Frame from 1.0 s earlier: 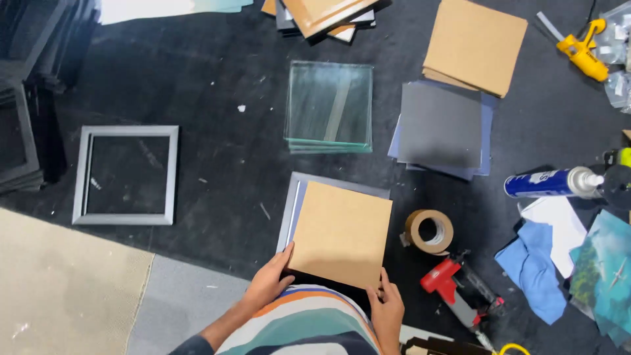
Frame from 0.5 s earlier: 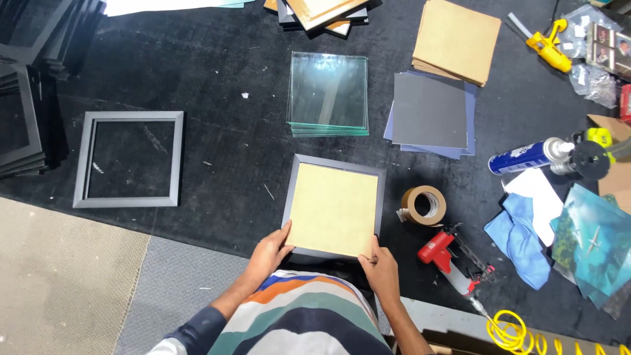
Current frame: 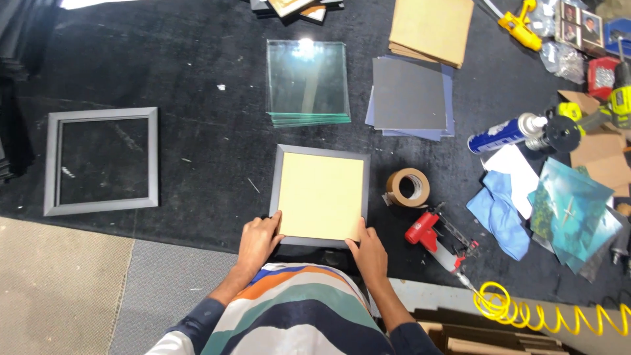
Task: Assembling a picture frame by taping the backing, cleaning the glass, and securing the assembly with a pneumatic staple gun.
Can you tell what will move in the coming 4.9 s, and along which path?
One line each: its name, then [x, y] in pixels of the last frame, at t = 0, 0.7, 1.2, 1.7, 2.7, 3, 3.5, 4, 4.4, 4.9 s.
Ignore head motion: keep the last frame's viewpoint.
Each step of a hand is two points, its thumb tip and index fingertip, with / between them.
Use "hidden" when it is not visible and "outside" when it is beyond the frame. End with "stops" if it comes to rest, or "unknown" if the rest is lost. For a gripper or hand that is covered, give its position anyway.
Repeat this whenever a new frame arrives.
tan backing board: [320, 196] [319, 201] [319, 201] [319, 201] [319, 201] [319, 201] [319, 201] [319, 201] [310, 213] [322, 215]
grey picture frame: [319, 196] [319, 201] [319, 201] [319, 201] [319, 201] [319, 201] [319, 201] [319, 200] [311, 213] [323, 216]
red pneumatic staple gun with yellow hose: [438, 240] [438, 240] [454, 233] [348, 195] [280, 158] [283, 189] [278, 238] [307, 237] [328, 197] [310, 161]
left hand: [282, 238]/[279, 212] [291, 223]/[287, 193] [287, 220]/[285, 190] [287, 239]/[287, 196] [294, 237]/[282, 190] [294, 236]/[281, 189] [279, 212]/[285, 185] [288, 228]/[290, 193] [305, 251]/[303, 251] [282, 220]/[278, 196]
right hand: [347, 242]/[362, 220] [435, 244]/[426, 256] [467, 230]/[469, 240] [368, 203]/[369, 184] [310, 168]/[310, 155] [312, 195]/[314, 180] [315, 238]/[312, 228] [324, 235]/[327, 218] [341, 204]/[344, 189] [329, 174]/[335, 158]

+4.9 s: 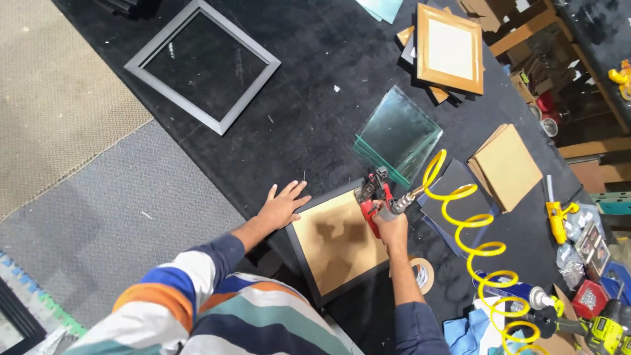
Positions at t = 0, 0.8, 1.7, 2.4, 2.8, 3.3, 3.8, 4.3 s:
tan backing board: [341, 241] [341, 241] [334, 239] [327, 223] stops
grey picture frame: [341, 242] [341, 242] [333, 241] [327, 224] stops
red pneumatic staple gun with yellow hose: [378, 198] [352, 206] [343, 268] [372, 216] [354, 181] [353, 173] [329, 202] [300, 231]
left hand: [298, 219]/[309, 199] [297, 208]/[312, 199] [296, 206]/[319, 212] [325, 272]/[321, 256] [305, 204]/[311, 179] [305, 202]/[313, 177] [300, 195]/[313, 179] [301, 195]/[313, 178]
right hand: [368, 215]/[379, 206] [343, 222]/[355, 215] [334, 283]/[338, 268] [362, 230]/[372, 222] [355, 201]/[364, 192] [354, 184]/[357, 180] [331, 214]/[338, 210] [310, 249]/[311, 241]

